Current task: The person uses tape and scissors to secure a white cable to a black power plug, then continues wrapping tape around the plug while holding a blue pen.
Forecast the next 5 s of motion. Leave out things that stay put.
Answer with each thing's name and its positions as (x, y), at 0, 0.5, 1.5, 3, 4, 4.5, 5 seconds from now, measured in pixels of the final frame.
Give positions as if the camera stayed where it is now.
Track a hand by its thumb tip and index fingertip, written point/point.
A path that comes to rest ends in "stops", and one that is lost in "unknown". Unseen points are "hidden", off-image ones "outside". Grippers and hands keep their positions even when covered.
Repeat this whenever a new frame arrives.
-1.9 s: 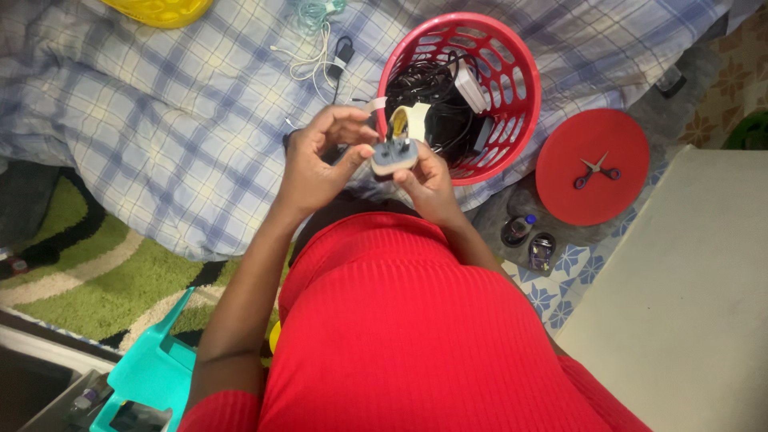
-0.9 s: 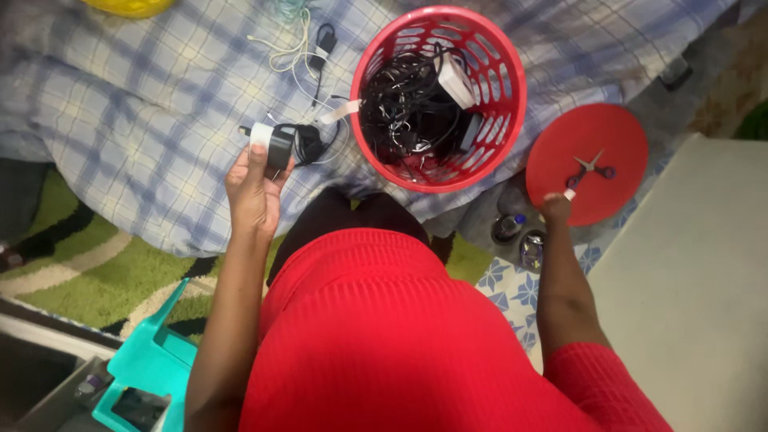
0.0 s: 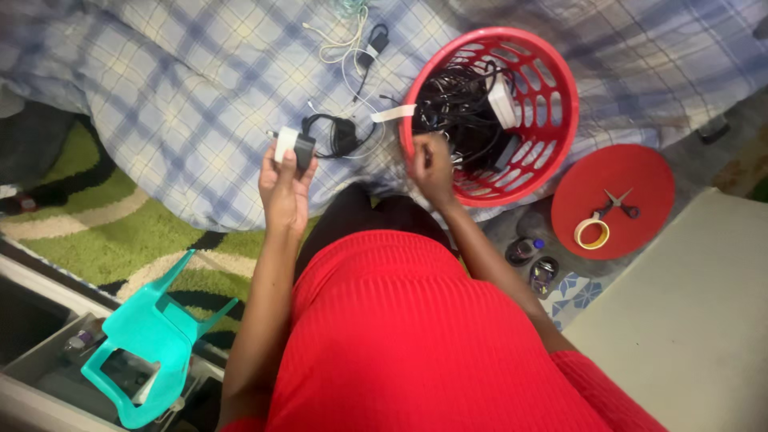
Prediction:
black power plug with tape band: (294, 148) (294, 165) (301, 132) (250, 144) (361, 221) (312, 147) (322, 159)
white USB cable: (379, 139) (364, 139) (325, 170) (425, 162) (355, 162) (387, 104) (363, 189)
left hand: (288, 153)/(282, 140) (290, 170)/(289, 161) (285, 144)/(300, 128) (261, 168)/(237, 117) (361, 243)/(368, 203) (288, 159)/(315, 140) (309, 169)/(329, 153)
right hand: (417, 145)/(415, 141) (349, 150)/(353, 134) (328, 184)/(332, 179) (615, 262)/(599, 258) (395, 121)/(379, 106) (351, 185)/(354, 179) (351, 192)/(353, 184)

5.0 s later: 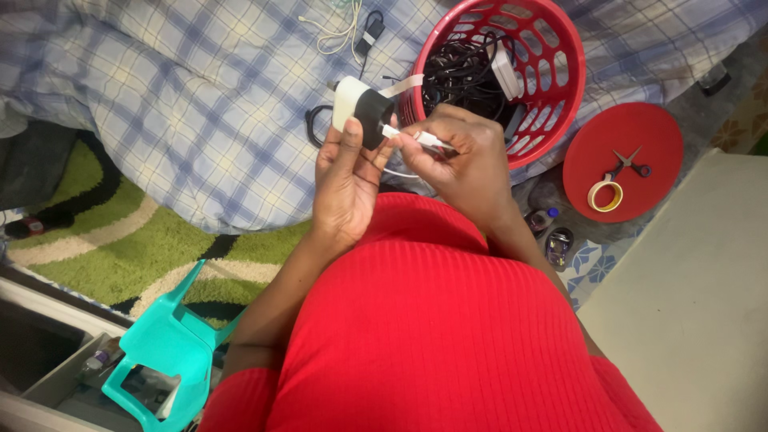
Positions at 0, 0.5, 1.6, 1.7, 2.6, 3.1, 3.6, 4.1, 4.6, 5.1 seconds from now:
black power plug with tape band: (361, 112) (366, 114) (351, 102) (344, 102) (352, 117) (415, 166) (377, 129) (391, 108) (405, 157) (365, 103)
white USB cable: (406, 144) (409, 146) (406, 135) (411, 138) (399, 141) (395, 136) (406, 121) (411, 139) (386, 137) (386, 123)
left hand: (349, 123)/(368, 106) (362, 128)/(366, 110) (365, 118)/(328, 88) (358, 118)/(320, 88) (352, 117)/(350, 79) (402, 180)/(364, 99) (372, 146)/(329, 83) (385, 133)/(372, 101) (390, 171)/(366, 135) (359, 127)/(329, 106)
right hand: (399, 142)/(400, 132) (403, 142)/(403, 132) (423, 158)/(438, 148) (424, 160)/(444, 152) (419, 137)/(422, 123) (397, 114)/(385, 103) (413, 119)/(414, 116) (420, 164)/(432, 154) (400, 105)/(402, 105) (411, 151)/(425, 151)

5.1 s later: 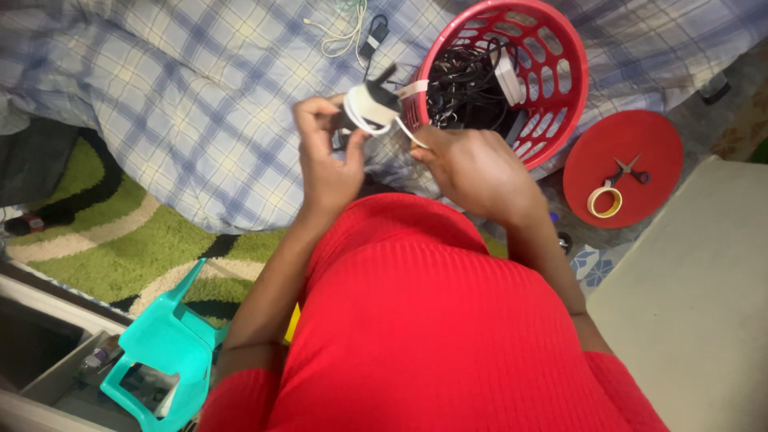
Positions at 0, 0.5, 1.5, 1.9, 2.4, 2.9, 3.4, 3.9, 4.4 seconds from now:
black power plug with tape band: (370, 106) (284, 93) (281, 114) (309, 131) (333, 123) (362, 172) (290, 98) (378, 162) (274, 93)
white USB cable: (390, 126) (324, 124) (351, 74) (340, 115) (337, 149) (335, 160) (327, 123) (362, 153) (307, 98)
left hand: (362, 129)/(333, 108) (288, 118)/(253, 108) (290, 137)/(249, 81) (310, 156)/(280, 96) (319, 142)/(312, 87) (348, 188)/(313, 112) (293, 125)/(264, 95) (362, 177)/(348, 134) (283, 116)/(229, 78)
right hand: (414, 154)/(429, 154) (339, 163)/(333, 160) (458, 151)/(456, 145) (373, 142)/(349, 107) (354, 176)/(355, 155) (358, 119)/(364, 125) (352, 162)/(359, 152) (360, 134)/(374, 123) (367, 139)/(364, 137)

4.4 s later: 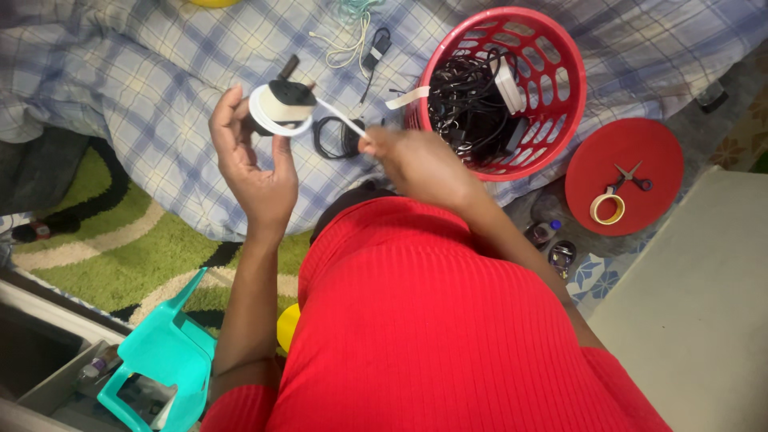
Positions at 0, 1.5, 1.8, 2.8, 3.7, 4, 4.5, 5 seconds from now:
black power plug with tape band: (283, 106) (262, 100) (273, 101) (362, 131) (358, 135) (348, 128) (298, 84) (311, 88)
white USB cable: (314, 110) (329, 115) (338, 107) (385, 160) (363, 128) (347, 122) (325, 87) (323, 85)
left hand: (291, 128)/(242, 91) (253, 124)/(263, 92) (265, 123)/(278, 88) (373, 142)/(359, 104) (377, 155)/(363, 110) (357, 140)/(347, 99) (282, 91)/(283, 63) (348, 88)/(299, 67)
right hand: (371, 149)/(368, 147) (419, 104)/(422, 108) (378, 133)/(387, 65) (348, 103)/(347, 79) (377, 91)/(399, 85) (379, 108)/(394, 93) (370, 136)/(370, 127) (357, 195)/(366, 187)

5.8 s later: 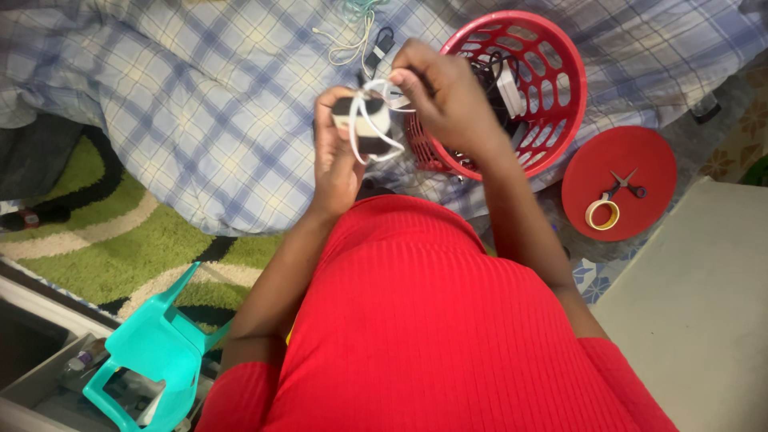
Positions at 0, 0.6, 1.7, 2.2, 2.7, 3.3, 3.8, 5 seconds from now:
black power plug with tape band: (362, 122) (317, 82) (333, 92) (330, 101) (351, 113) (354, 115) (342, 122) (332, 130)
white USB cable: (370, 126) (321, 97) (334, 109) (349, 120) (345, 111) (352, 125) (339, 129) (344, 145)
left hand: (342, 128)/(354, 97) (306, 90)/(302, 66) (309, 104)/(309, 69) (345, 118)/(330, 79) (323, 122)/(331, 85) (334, 132)/(326, 96) (374, 135)/(343, 99) (356, 123)/(331, 108)
right hand: (387, 78)/(396, 78) (358, 161)/(361, 153) (351, 137)/(350, 128) (390, 130)/(403, 126) (378, 112)/(360, 92) (363, 152)/(348, 107) (357, 153)/(345, 131) (423, 104)/(423, 88)

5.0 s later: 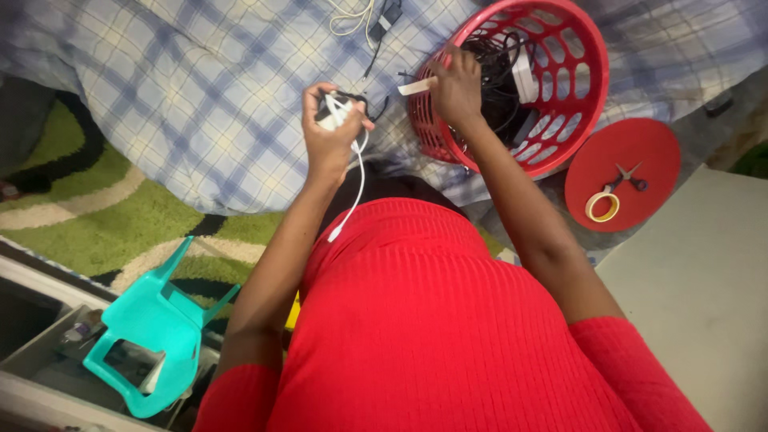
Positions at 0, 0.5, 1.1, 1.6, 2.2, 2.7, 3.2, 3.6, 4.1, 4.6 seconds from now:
black power plug with tape band: (336, 113) (352, 121) (370, 125) (388, 124) (391, 126) (390, 129) (389, 133) (384, 148) (396, 179) (398, 188)
white USB cable: (348, 130) (365, 137) (379, 143) (394, 121) (397, 120) (400, 141) (395, 144) (385, 149) (402, 179) (405, 188)
strip of masking tape: (418, 86) (400, 86) (470, 54) (373, 144) (389, 151) (377, 167) (388, 180) (390, 193) (387, 238) (392, 248)
left hand: (363, 106)/(336, 87) (379, 124)/(350, 90) (395, 138)/(358, 92) (420, 137)/(357, 75) (409, 147)/(364, 74) (383, 131)/(386, 82) (360, 121)/(389, 80) (349, 120)/(391, 86) (380, 141)/(422, 122) (378, 144)/(421, 130)
right hand: (433, 84)/(434, 67) (426, 80)/(430, 79) (481, 67)/(478, 71) (395, 134)/(414, 128) (401, 133)/(422, 131) (415, 133)/(422, 134) (422, 143)/(422, 136) (418, 151)/(428, 140) (435, 164)/(437, 155) (433, 178)/(430, 165)

